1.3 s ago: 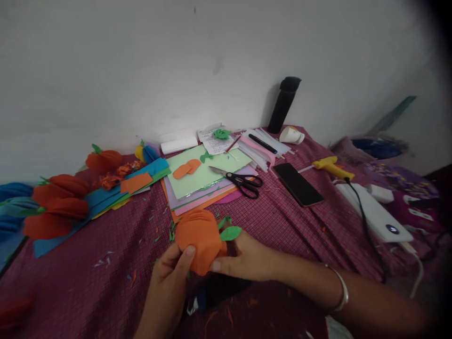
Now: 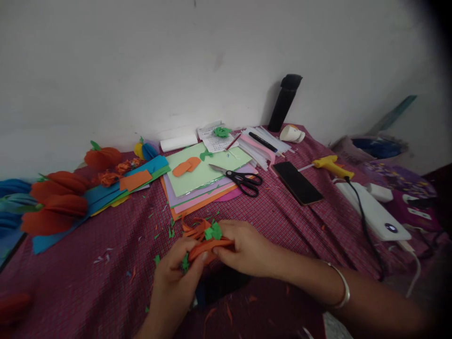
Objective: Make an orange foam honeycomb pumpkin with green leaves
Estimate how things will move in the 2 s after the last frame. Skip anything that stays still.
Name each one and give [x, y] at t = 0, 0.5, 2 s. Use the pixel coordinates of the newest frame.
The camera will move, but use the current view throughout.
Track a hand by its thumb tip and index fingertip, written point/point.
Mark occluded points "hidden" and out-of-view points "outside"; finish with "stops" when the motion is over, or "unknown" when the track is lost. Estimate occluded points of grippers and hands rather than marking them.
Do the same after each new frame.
left hand: [206, 253]/[206, 244] [206, 254]/[200, 236] [204, 252]/[210, 246]

